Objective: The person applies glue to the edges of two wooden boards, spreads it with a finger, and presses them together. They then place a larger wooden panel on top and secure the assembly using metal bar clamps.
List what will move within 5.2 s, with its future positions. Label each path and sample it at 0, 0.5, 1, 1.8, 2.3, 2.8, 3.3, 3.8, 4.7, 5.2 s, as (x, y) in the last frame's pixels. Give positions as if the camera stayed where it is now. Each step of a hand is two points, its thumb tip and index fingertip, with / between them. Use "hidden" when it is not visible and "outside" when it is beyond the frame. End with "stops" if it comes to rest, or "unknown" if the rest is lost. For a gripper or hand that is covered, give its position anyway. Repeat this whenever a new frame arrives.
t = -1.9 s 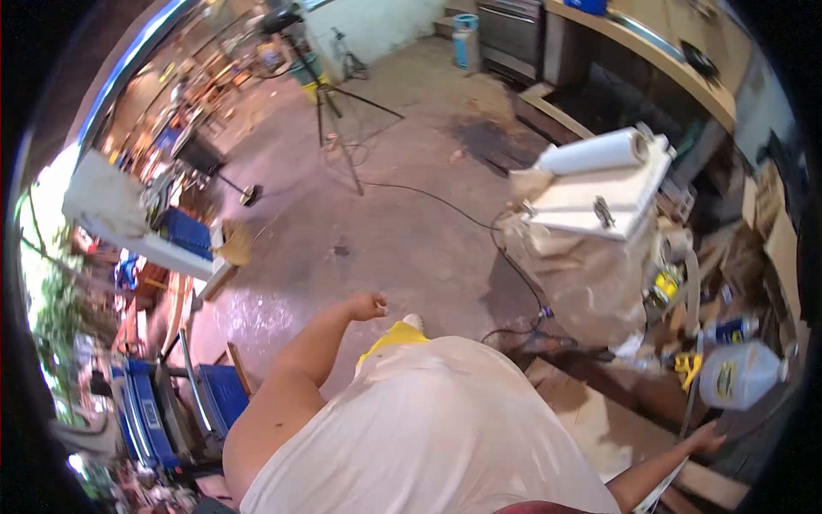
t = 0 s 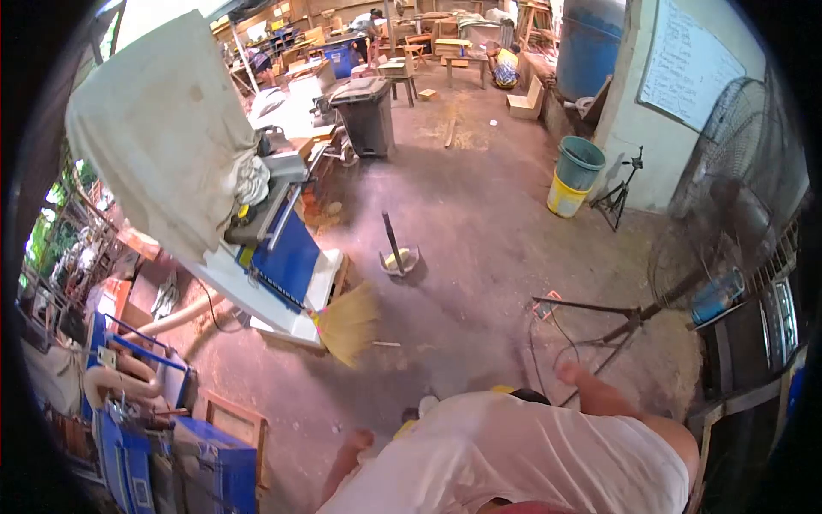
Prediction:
left hand: (378, 441)/(374, 438) (391, 252)/(388, 258) (410, 206)/(406, 208) (422, 117)/(421, 121) (404, 78)/(403, 81) (394, 88)/(391, 90) (366, 84)/(366, 87) (340, 69)/(339, 72) (306, 79)/(306, 81) (298, 79)/(297, 81)
right hand: (554, 375)/(559, 376) (547, 286)/(550, 288) (515, 151)/(520, 158) (486, 79)/(489, 81) (476, 78)/(480, 81) (437, 69)/(439, 70) (382, 46)/(382, 49) (367, 47)/(369, 48) (345, 57)/(347, 57) (330, 64)/(332, 65)

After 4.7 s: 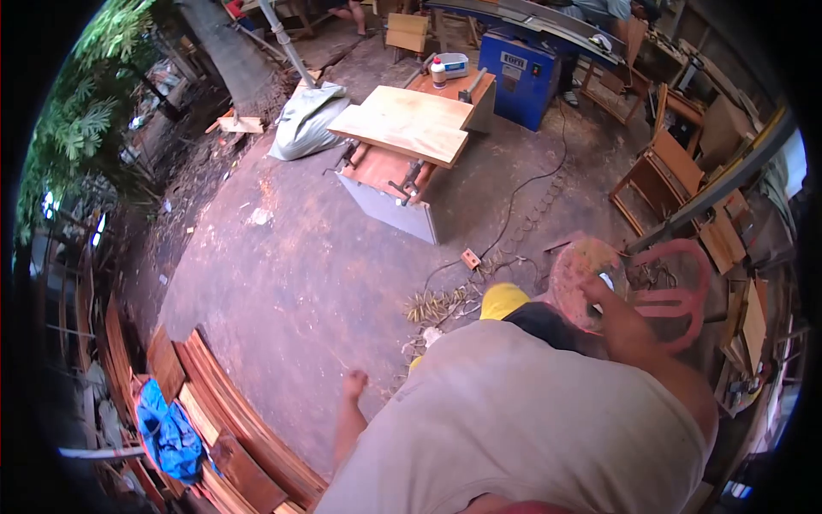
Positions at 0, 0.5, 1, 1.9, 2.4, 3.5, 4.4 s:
shorter light wooden board: (417, 107) (417, 107) (417, 107) (413, 105) (420, 85) stops
longer light wooden board with knots: (397, 132) (397, 132) (397, 132) (397, 132) (397, 132) (402, 109) (399, 109)
left hand: (366, 372)/(366, 374) (343, 282)/(340, 284) (335, 191)/(330, 195) (371, 97)/(365, 103) (381, 67)/(374, 76) (335, 91)/(342, 99) (357, 138)/(353, 135)
right hand: (573, 281)/(578, 289) (499, 203)/(504, 209) (463, 125)/(475, 127) (461, 116)/(464, 120) (474, 82)/(474, 99) (464, 124)/(475, 133) (502, 176)/(504, 180)

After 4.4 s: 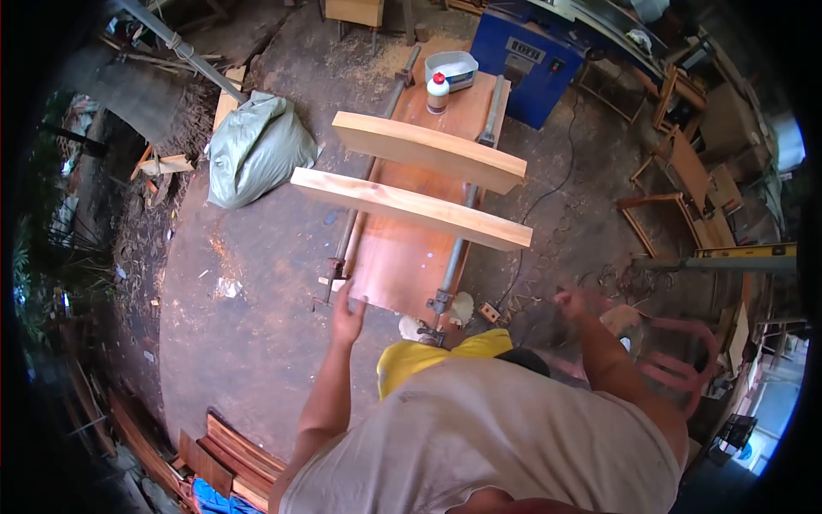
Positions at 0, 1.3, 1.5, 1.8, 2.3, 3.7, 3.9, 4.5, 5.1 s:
glue bottle with red cap: (438, 94) (430, 103) (438, 56) outside (347, 65) (343, 70) (349, 70) (383, 79) (448, 93)
left hand: (361, 294)/(348, 277) (446, 168)/(434, 177) (448, 170)/(434, 179) (442, 170)/(419, 164) (430, 190)/(403, 204) unknown
right hand: (554, 298)/(555, 299) (439, 98)/(429, 93) (441, 57)/(426, 49) outside (346, 67)/(338, 53) (340, 63)/(335, 54) (345, 63)/(339, 54) (381, 71)/(373, 63) (450, 86)/(437, 74)

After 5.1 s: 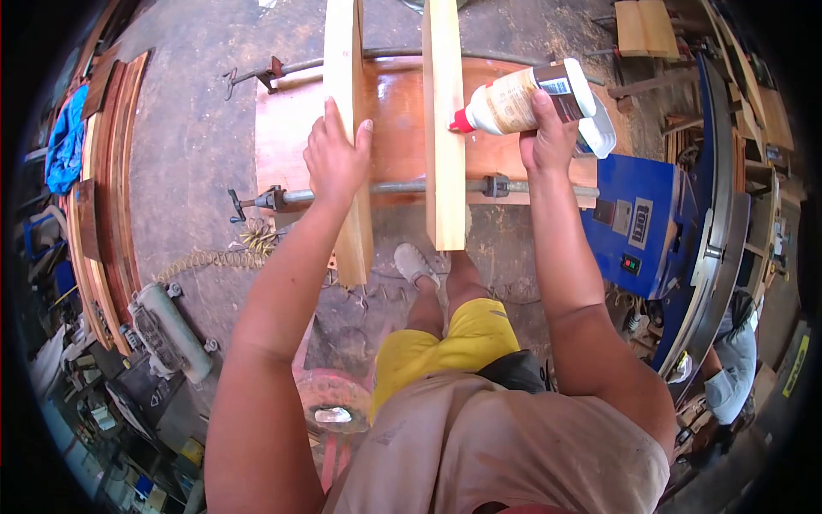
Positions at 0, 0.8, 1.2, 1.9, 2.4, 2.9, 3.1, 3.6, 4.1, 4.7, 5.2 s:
glue bottle with red cap: (527, 99) (538, 202) (536, 102) outside (504, 11) (523, 137) (525, 126) (527, 101) (545, 88) (533, 104) (538, 96)
right hand: (536, 93)/(552, 74) (551, 200)/(561, 170) (548, 97)/(559, 79) outside (513, 8)/outside (533, 137)/(536, 110) (542, 121)/(553, 96) (541, 93)/(557, 75) (558, 69)/(540, 69) (515, 125)/(517, 115) (479, 1)/outside

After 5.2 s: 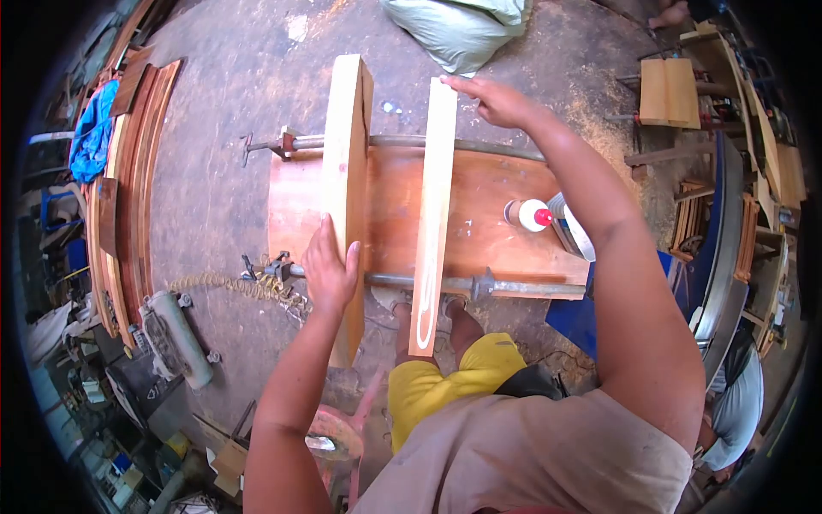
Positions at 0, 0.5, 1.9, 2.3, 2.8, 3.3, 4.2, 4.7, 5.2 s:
right hand: (483, 103)/(445, 81) (481, 115)/(435, 100) (490, 125)/(451, 111) (483, 156)/(443, 136) (487, 160)/(450, 142) (481, 102)/(447, 83) (469, 114)/(423, 104) (468, 89)/(423, 77) (461, 120)/(419, 117)

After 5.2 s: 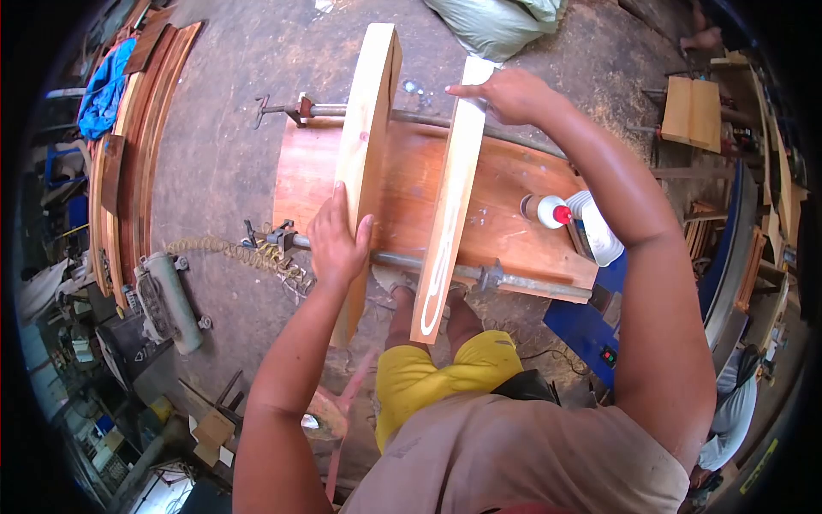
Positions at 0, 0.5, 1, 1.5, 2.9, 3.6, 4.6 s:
right hand: (495, 103)/(451, 93) (486, 106)/(447, 103) (508, 150)/(456, 134) (504, 137)/(456, 120) (504, 146)/(466, 122) (505, 220)/(462, 203) (490, 269)/(455, 245)

